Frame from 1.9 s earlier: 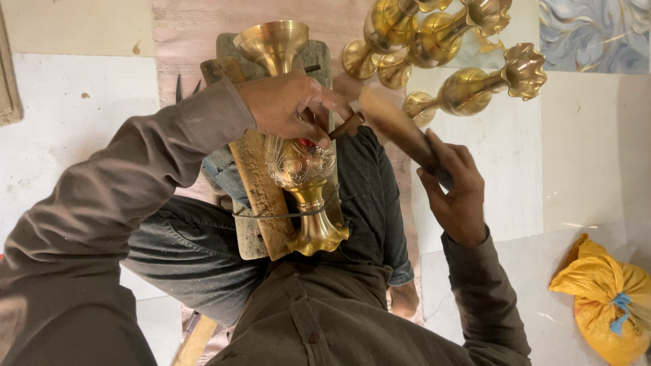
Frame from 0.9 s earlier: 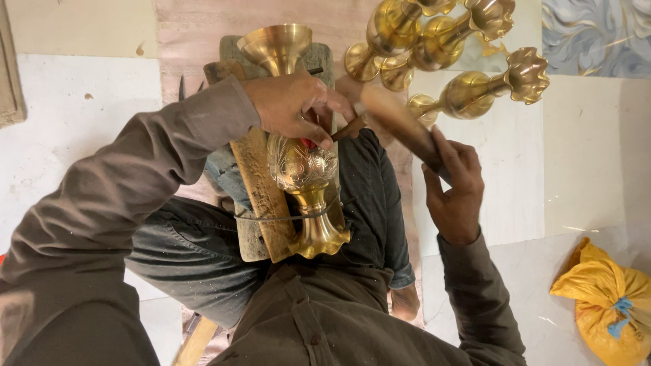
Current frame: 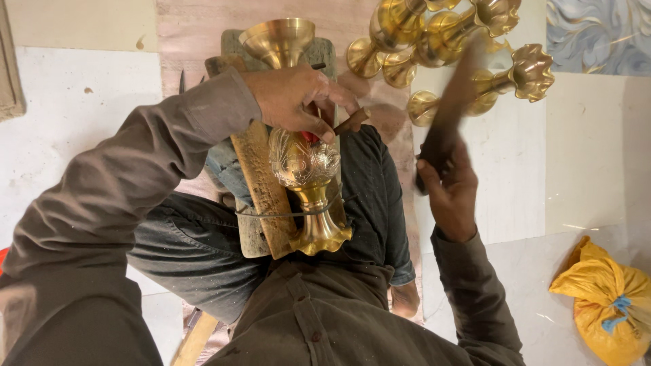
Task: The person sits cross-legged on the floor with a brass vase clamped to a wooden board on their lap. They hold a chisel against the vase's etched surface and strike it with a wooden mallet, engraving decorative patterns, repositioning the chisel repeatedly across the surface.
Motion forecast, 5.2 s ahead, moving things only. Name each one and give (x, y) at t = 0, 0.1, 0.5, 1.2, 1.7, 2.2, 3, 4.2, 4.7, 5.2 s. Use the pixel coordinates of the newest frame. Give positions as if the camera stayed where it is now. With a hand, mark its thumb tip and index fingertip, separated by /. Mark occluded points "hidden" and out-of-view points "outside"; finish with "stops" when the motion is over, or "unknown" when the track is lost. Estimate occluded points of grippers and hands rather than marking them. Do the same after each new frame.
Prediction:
wooden mallet stick: (451, 112) (410, 128) (429, 133) (451, 112) (423, 133) (400, 126) (412, 127) (406, 134) (398, 138) (397, 139)
small metal chisel: (347, 124) (346, 125) (347, 123) (345, 121) (345, 119) (345, 119) (319, 56) (306, 44) (299, 63) (319, 88)
left hand: (329, 141)/(355, 114) (327, 138)/(356, 113) (327, 137)/(352, 113) (326, 137)/(351, 109) (326, 134)/(349, 106) (325, 134)/(347, 104) (317, 81)/(332, 52) (312, 67)/(322, 43) (298, 81)/(309, 53) (314, 110)/(331, 84)
right hand: (420, 165)/(438, 131) (420, 164)/(435, 130) (422, 165)/(440, 128) (421, 164)/(442, 127) (420, 162)/(439, 126) (418, 163)/(430, 134) (407, 174)/(421, 138) (404, 176)/(415, 150) (397, 178)/(407, 155) (398, 180)/(408, 153)

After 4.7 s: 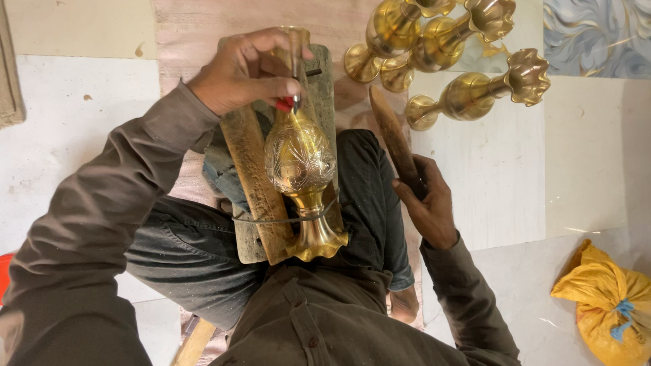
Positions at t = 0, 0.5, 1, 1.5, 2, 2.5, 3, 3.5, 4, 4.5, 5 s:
wooden mallet stick: (396, 142) (395, 143) (415, 125) (397, 110) (405, 99) (422, 98) (392, 105) (393, 106) (395, 103) (410, 99) (426, 92)
small metal chisel: (296, 69) (316, 94) (332, 116) (332, 115) (333, 113) stops
left hand: (294, 87)/(306, 59) (311, 116)/(328, 89) (316, 134)/(342, 99) (319, 133)/(343, 101) (320, 131)/(340, 94) (321, 128)/(345, 93) (321, 132)/(340, 94) (320, 133)/(343, 97) (321, 131)/(341, 93) stops
right hand: (395, 182)/(405, 160) (396, 184)/(406, 157) (412, 173)/(425, 136) (419, 147)/(425, 105) (413, 142)/(424, 98) (414, 143)/(432, 99) (411, 143)/(419, 100) (413, 142)/(421, 100) (413, 143)/(420, 100) (412, 144)/(425, 100) (415, 144)/(430, 100)

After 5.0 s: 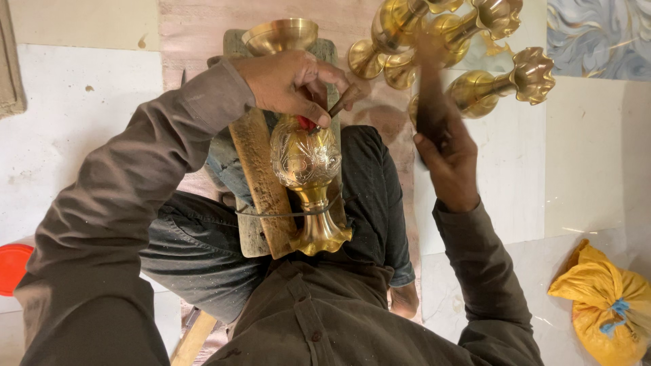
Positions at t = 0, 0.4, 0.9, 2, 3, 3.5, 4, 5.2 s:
wooden mallet stick: (430, 89) (398, 100) (406, 100) (395, 98) (397, 94) (408, 88) (414, 80) (413, 76)
small metal chisel: (340, 105) (339, 105) (339, 104) (337, 102) (336, 98) (335, 97) (334, 96) (333, 92)
right hand: (418, 141)/(434, 97) (417, 140)/(426, 101) (419, 137)/(431, 94) (416, 134)/(430, 92) (418, 130)/(427, 90) (419, 129)/(426, 86) (417, 126)/(427, 83) (415, 119)/(423, 75)

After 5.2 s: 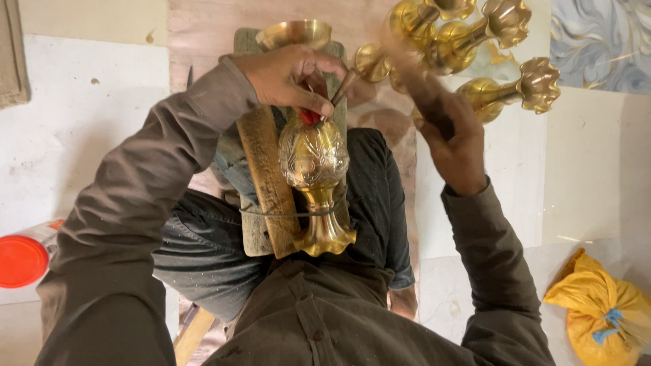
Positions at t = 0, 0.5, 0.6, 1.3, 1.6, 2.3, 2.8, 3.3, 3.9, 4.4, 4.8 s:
wooden mallet stick: (420, 81) (397, 105) (388, 101) (394, 78) (411, 61) (402, 61) (413, 58) (410, 59) (437, 63) (392, 75) (457, 57)
small metal chisel: (340, 94) (340, 93) (336, 91) (332, 88) (334, 88) (331, 87) (331, 88) (327, 88) (331, 87) (331, 86) (337, 92)
left hand: (328, 113)/(349, 86) (330, 113)/(350, 89) (326, 111)/(346, 89) (324, 110)/(343, 88) (325, 111)/(345, 87) (323, 109)/(344, 87) (322, 108)/(342, 86) (322, 108)/(339, 87) (324, 108)/(342, 86) (325, 106)/(339, 75) (327, 113)/(346, 90)
right hand: (421, 124)/(431, 80) (422, 134)/(418, 94) (412, 142)/(408, 100) (425, 113)/(427, 68) (425, 100)/(425, 49) (429, 97)/(429, 49) (430, 96)/(433, 49) (431, 106)/(433, 58) (425, 106)/(443, 52) (423, 110)/(419, 65) (428, 102)/(432, 66)

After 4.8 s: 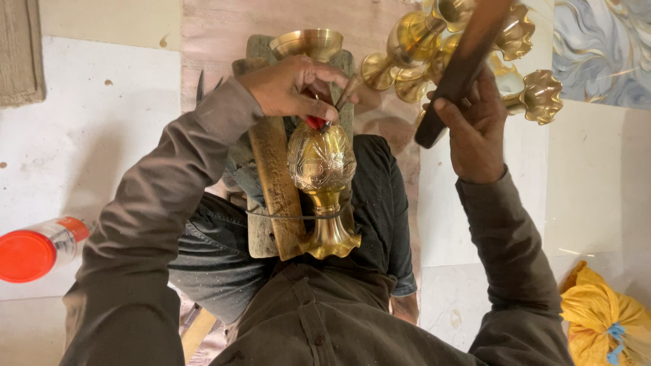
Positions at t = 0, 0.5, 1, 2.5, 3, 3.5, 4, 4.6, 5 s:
wooden mallet stick: (463, 67) (411, 146) (364, 201) (422, 167) (419, 148) (414, 135) (414, 138) (451, 135) (420, 142)
small metal chisel: (344, 99) (263, 95) (304, 207) (325, 133) (358, 131) (360, 130) (363, 131) stops
left hand: (334, 118)/(353, 97) (268, 113)/(267, 82) (314, 217)/(307, 197) (341, 143)/(346, 123) (344, 151)/(358, 115) (350, 151)/(364, 116) (350, 150)/(338, 124) (355, 152)/(376, 121) (351, 150)/(369, 124)
right hand: (434, 111)/(438, 75) (404, 183)/(413, 154) (343, 245)/(344, 214) (406, 202)/(407, 184) (415, 191)/(428, 152) (426, 176)/(431, 134) (428, 176)/(436, 137) (432, 173)/(451, 139) (431, 176)/(447, 141)

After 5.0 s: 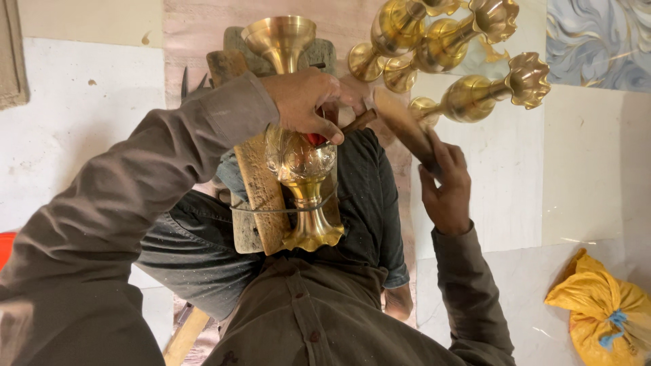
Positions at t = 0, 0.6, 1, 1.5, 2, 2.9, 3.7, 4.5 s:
wooden mallet stick: (409, 132) (471, 126) (385, 151) (408, 101) (402, 101) (426, 82) (386, 95) (425, 77)
small metal chisel: (353, 125) (353, 128) (340, 119) (340, 115) (343, 116) (346, 117) (337, 111) (340, 111)
left hand: (338, 143)/(356, 116) (339, 142)/(362, 114) (332, 138)/(359, 95) (333, 133)/(352, 96) (333, 134)/(347, 93) (335, 137)/(359, 96) (329, 129)/(342, 84) (334, 131)/(346, 88)
right hand: (421, 166)/(436, 131) (424, 169)/(453, 136) (389, 187)/(395, 151) (394, 131)/(397, 121) (383, 120)/(388, 110) (391, 120)/(398, 118) (390, 130)/(396, 115) (396, 118)/(404, 111)

